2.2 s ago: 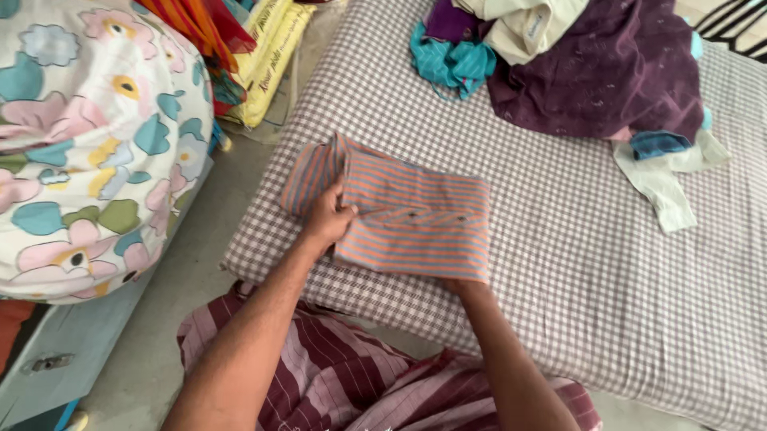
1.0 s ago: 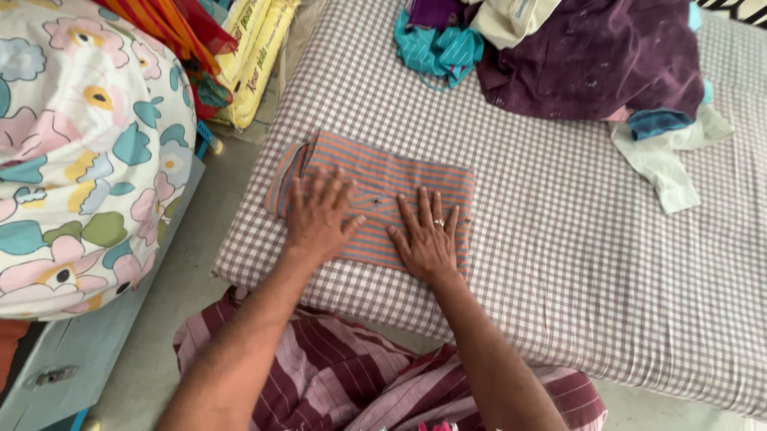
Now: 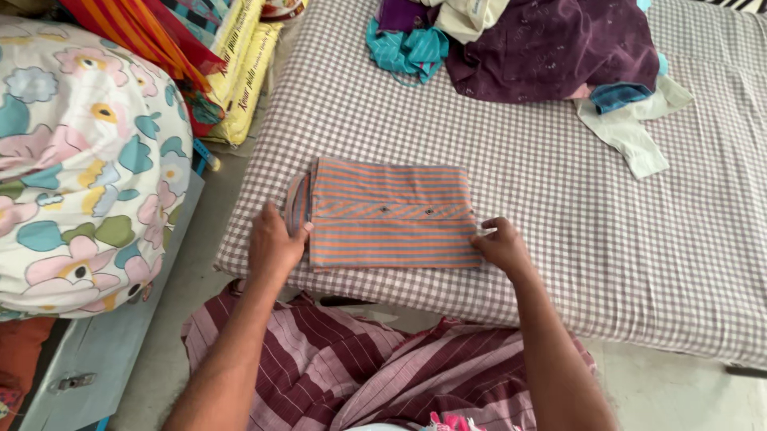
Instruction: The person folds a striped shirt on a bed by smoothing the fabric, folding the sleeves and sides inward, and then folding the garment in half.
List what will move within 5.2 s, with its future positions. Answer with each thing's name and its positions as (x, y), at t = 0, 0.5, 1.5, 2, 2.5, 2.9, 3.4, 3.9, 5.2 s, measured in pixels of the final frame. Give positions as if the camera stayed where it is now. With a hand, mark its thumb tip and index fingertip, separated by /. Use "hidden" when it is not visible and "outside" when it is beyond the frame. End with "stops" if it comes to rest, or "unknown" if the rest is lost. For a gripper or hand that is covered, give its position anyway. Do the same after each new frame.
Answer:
left hand: (310, 224)/(279, 207) (365, 226)/(358, 197) (366, 231)/(354, 200) (368, 232)/(356, 200) (367, 231)/(356, 201) (365, 231)/(356, 202) (365, 231)/(355, 201) (375, 219)/(361, 195) (352, 216)/(335, 187)
right hand: (472, 234)/(489, 225) (367, 248)/(371, 219) (431, 240)/(459, 219) (395, 237)/(427, 209) (388, 208)/(393, 186) (401, 191)/(417, 169) (406, 177)/(429, 161) (383, 203)/(397, 175) (376, 203)/(388, 177)

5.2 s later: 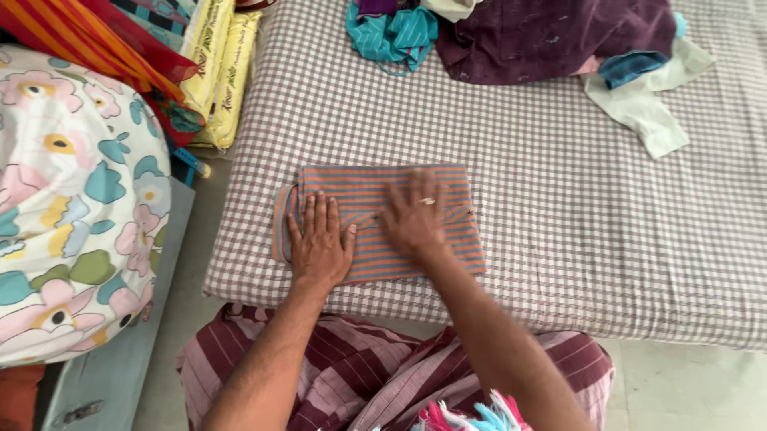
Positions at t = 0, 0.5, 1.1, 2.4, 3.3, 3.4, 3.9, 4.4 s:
orange and blue striped shirt: (380, 223) (380, 223) (380, 223) (378, 196) (410, 234) (410, 234) (400, 231) (400, 231)
left hand: (352, 226)/(330, 196) (349, 226)/(326, 197) (349, 228)/(326, 199) (334, 238)/(393, 241) (333, 235)/(341, 228) (335, 242)/(336, 229) (386, 206)/(369, 183) (380, 214)/(358, 184)
right hand: (377, 211)/(386, 180) (369, 247)/(390, 209) (442, 249)/(457, 220) (431, 180)/(438, 159) (507, 230)/(516, 216) (502, 234)/(512, 217) (420, 207)/(416, 188) (404, 209)/(406, 190)

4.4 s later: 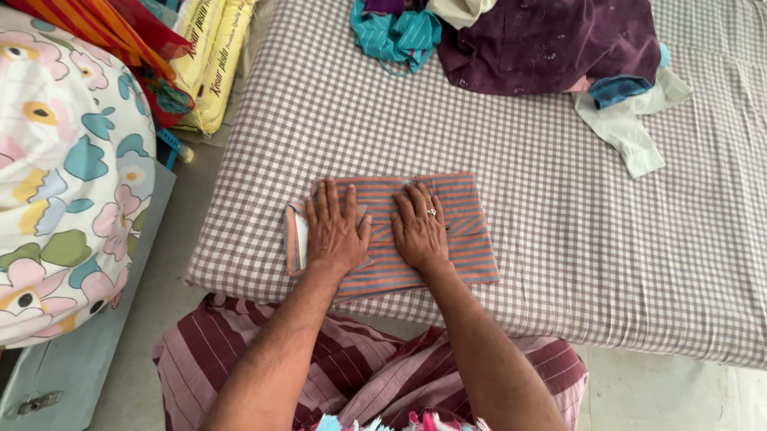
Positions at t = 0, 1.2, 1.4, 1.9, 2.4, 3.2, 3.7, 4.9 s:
left hand: (369, 218)/(350, 187) (363, 220)/(345, 189) (362, 219)/(342, 188) (381, 241)/(360, 208) (379, 256)/(366, 222) (382, 325)/(379, 285) (347, 343)/(350, 304) (337, 302)/(331, 303)
right hand: (394, 215)/(397, 196) (422, 183)/(445, 172) (447, 182)/(464, 170) (383, 254)/(394, 218) (420, 263)/(451, 228) (402, 304)/(401, 268) (455, 293)/(467, 258) (483, 238)/(498, 228)

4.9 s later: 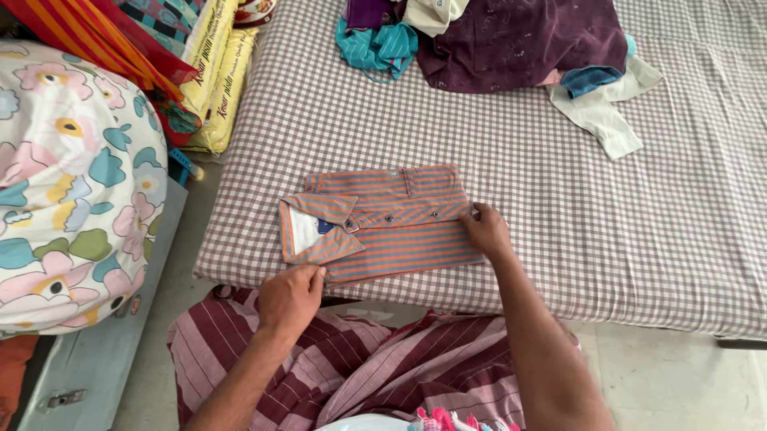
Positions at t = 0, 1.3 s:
orange and blue striped shirt: (381, 223) (477, 134)
left hand: (324, 270)/(319, 274) (468, 195)/(487, 180)
right hand: (463, 214)/(478, 205) (490, 151)/(466, 133)

